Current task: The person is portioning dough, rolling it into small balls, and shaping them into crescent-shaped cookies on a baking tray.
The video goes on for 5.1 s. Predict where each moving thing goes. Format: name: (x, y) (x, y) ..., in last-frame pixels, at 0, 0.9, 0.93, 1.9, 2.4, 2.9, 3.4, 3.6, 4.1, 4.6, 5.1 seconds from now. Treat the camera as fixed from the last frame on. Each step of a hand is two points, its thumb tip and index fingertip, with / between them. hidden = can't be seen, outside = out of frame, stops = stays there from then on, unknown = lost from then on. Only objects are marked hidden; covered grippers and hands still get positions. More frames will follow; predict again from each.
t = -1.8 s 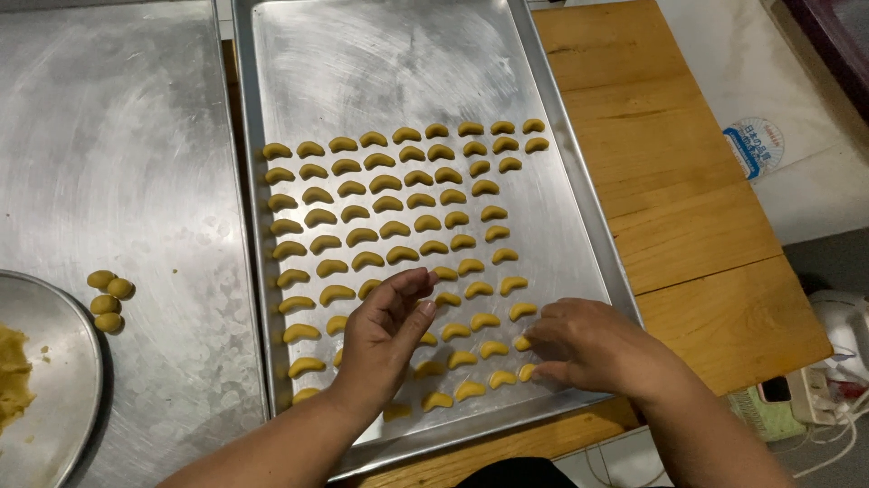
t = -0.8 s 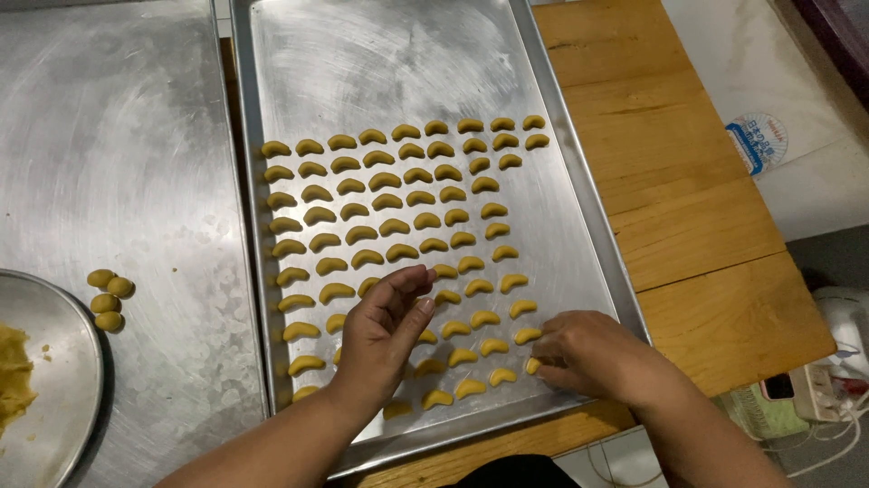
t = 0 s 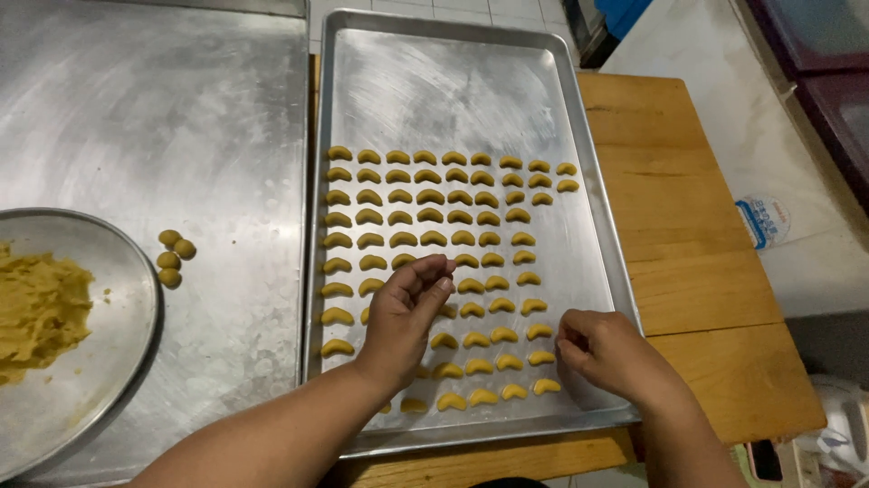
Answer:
yellow dough piece: (185, 249) (185, 249) (185, 249) (192, 339) hidden hidden hidden hidden hidden hidden hidden
left hand: (445, 284)/(446, 260) (35, 255)/(60, 231) (25, 256)/(48, 231) (26, 273)/(148, 246) (53, 312)/(141, 255) (47, 323)/(137, 282) (35, 345)/(192, 258) (104, 319)/(187, 270) (73, 346)/(176, 267) (24, 355)/(173, 261) (55, 333)/(215, 260)
right hand: (564, 343)/(563, 346) (249, 313)/(237, 296) (242, 305)/(229, 288) (70, 357)/(76, 239) (82, 437)/(77, 299) (88, 454)/(83, 318) (114, 371)/(172, 231) outside (79, 424)/(118, 279) (136, 333)/(196, 224) (125, 357)/(194, 213)

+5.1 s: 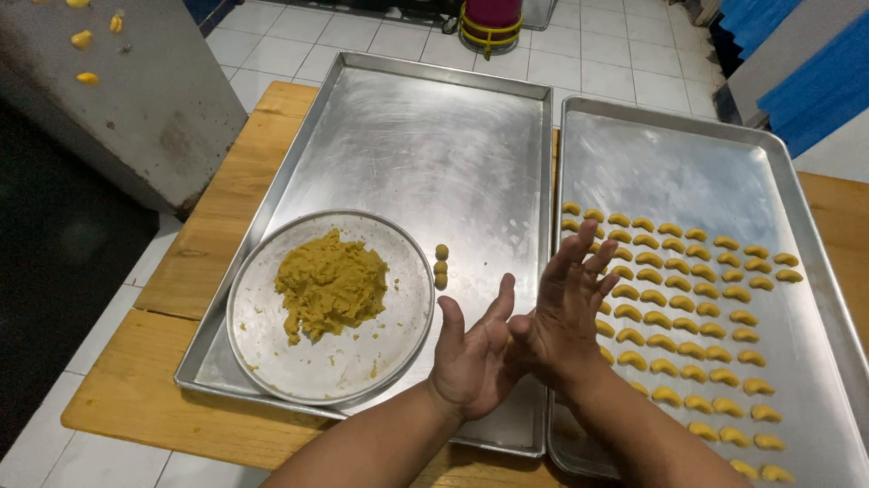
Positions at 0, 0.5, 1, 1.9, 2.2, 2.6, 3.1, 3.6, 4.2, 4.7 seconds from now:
yellow dough piece: hidden hidden (489, 345) (665, 379) (796, 325) (799, 282) (797, 285) (794, 292) stops
left hand: (437, 302)/(514, 275) (438, 299)/(504, 272) (424, 291)/(504, 268) (677, 361)/(635, 298) (732, 367)/(685, 307) (718, 385)/(704, 336) (706, 376)/(691, 335) (695, 360)/(687, 324) (462, 249)/(458, 231) (419, 238)/(415, 221)
right hand: (521, 328)/(572, 236) (459, 388)/(496, 293) (499, 366)/(502, 334) (668, 385)/(665, 371) (794, 331)/(798, 324) (800, 285)/(808, 286) (797, 285)/(801, 285) (810, 281)/(827, 271) (581, 277)/(587, 238) (455, 273)/(442, 262)

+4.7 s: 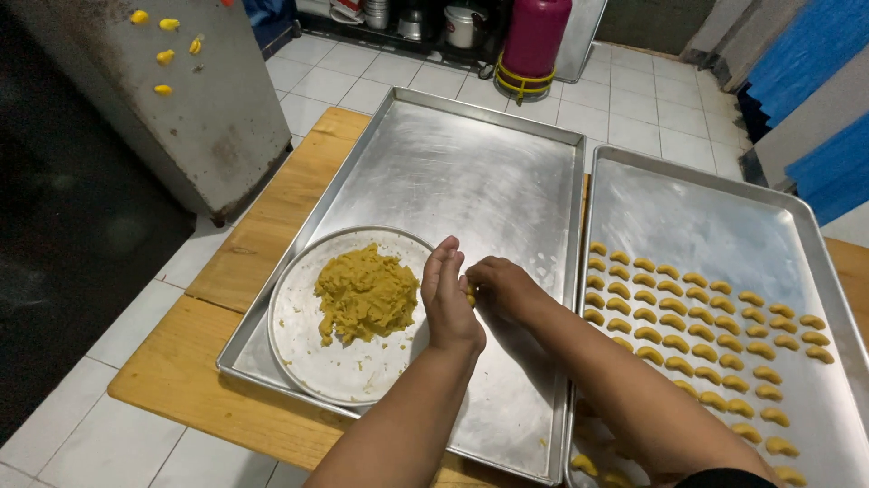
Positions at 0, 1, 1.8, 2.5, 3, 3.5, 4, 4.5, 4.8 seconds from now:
yellow dough piece: hidden hidden hidden hidden (556, 357) (542, 361) (564, 364) (595, 391) (715, 409)
left hand: (455, 253)/(451, 238) (506, 333)/(572, 277) (507, 313)/(585, 288) (501, 314)/(557, 284) (485, 300)/(567, 287) (482, 295)/(553, 283) (542, 336)/(559, 284) (574, 350)/(580, 313) (721, 369)/(686, 326)
right hand: (479, 295)/(468, 282) (538, 344)/(564, 253) (531, 393)/(585, 307) (565, 338)/(607, 265) (596, 330)/(627, 251) (556, 373)/(565, 348) (559, 372)/(564, 362) (598, 396)/(597, 378) (719, 413)/(719, 395)

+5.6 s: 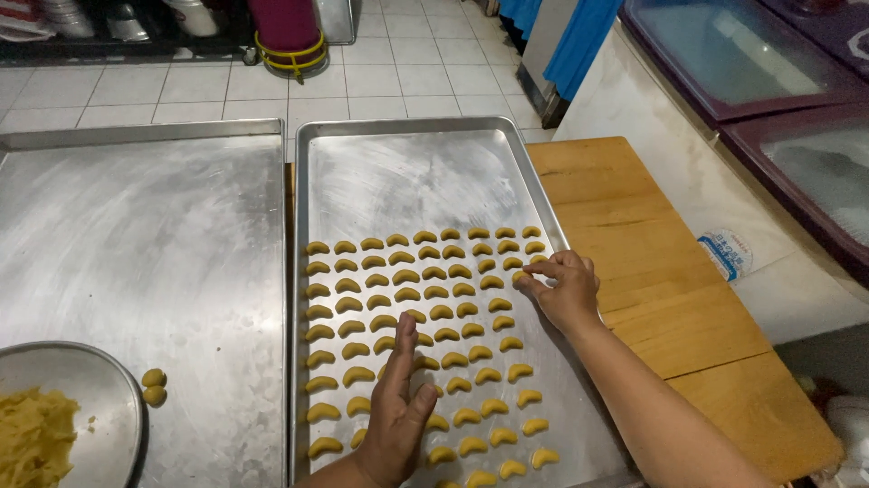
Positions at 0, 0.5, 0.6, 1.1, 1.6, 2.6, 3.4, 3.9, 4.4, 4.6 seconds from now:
yellow dough piece: (153, 378) (153, 378) (153, 378) (153, 378) (154, 391) (156, 425) hidden hidden hidden hidden
left hand: (430, 382)/(406, 321) (430, 383)/(404, 321) (431, 382)/(405, 321) (424, 382)/(407, 323) (107, 370)/(114, 335) (63, 369)/(151, 331) (42, 446)/(173, 347) outside/(111, 413) outside/(64, 485) (63, 450)/(233, 358)
right hand: (518, 280)/(524, 272) (519, 291)/(526, 271) (526, 288)/(531, 275) (522, 289)/(533, 276) (375, 357)/(370, 333) (163, 428)/(165, 406) outside/(138, 348) outside/(167, 379) outside/(103, 446) (150, 471)/(178, 354)

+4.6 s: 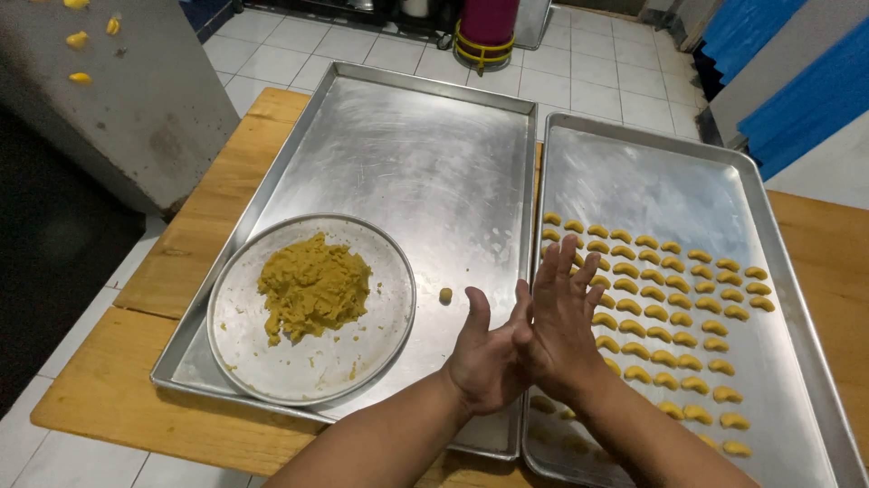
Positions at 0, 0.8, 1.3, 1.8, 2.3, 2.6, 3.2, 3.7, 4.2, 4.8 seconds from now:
yellow dough piece: hidden hidden (518, 359) hidden hidden hidden hidden (511, 345) (500, 329) (538, 341)
left hand: (461, 290)/(546, 275) (462, 291)/(541, 278) (451, 287)/(535, 280) (464, 309)/(524, 273) (464, 305)/(524, 279) (463, 306)/(523, 274) (470, 300)/(535, 276) (444, 287)/(529, 277) (440, 288)/(491, 256) (499, 331)/(495, 274)
right hand: (505, 329)/(546, 254) (505, 356)/(545, 268) (559, 334)/(555, 248) (511, 319)/(570, 255) (491, 383)/(533, 290) (522, 328)/(569, 250) (489, 372)/(533, 288) (549, 321)/(582, 248) (499, 344)/(497, 327) (522, 347)/(523, 331)

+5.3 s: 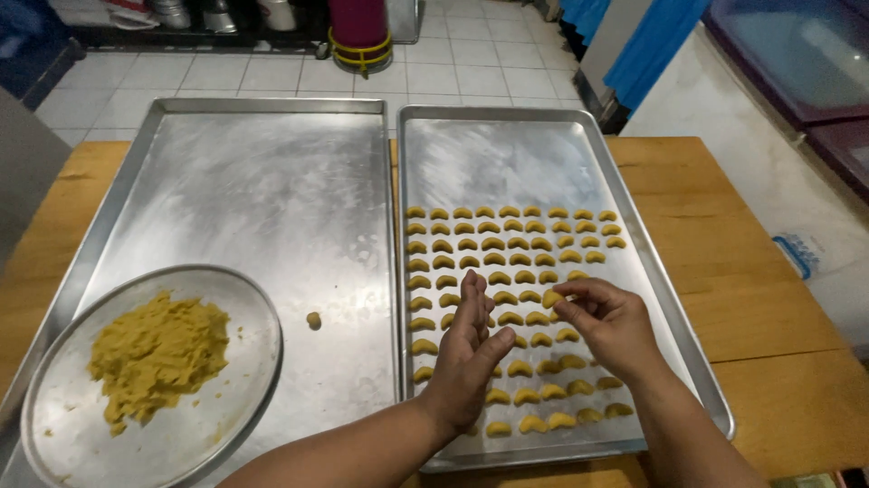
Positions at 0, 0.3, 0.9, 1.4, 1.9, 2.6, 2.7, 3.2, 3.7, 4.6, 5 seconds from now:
yellow dough piece: (551, 298) (629, 254) (625, 253) (623, 254) (609, 258) (581, 267) stops
left hand: (509, 330)/(471, 275) (581, 322)/(550, 275) (570, 329)/(565, 300) (562, 320)/(559, 295) (403, 274)/(401, 249) (237, 269)/(261, 248) (247, 269)/(275, 251) (280, 326)/(331, 299) (271, 312)/(342, 284) (282, 316)/(375, 293) (282, 316)/(370, 282)
right hand: (553, 304)/(555, 291) (625, 257)/(631, 253) (621, 251)/(626, 248) (623, 252)/(627, 246) (540, 270)/(538, 252) (319, 327)/(313, 315) (317, 324)/(315, 307) (337, 359)/(323, 260) (297, 459)/(285, 337) (326, 418)/(350, 296) (323, 419)/(337, 312)

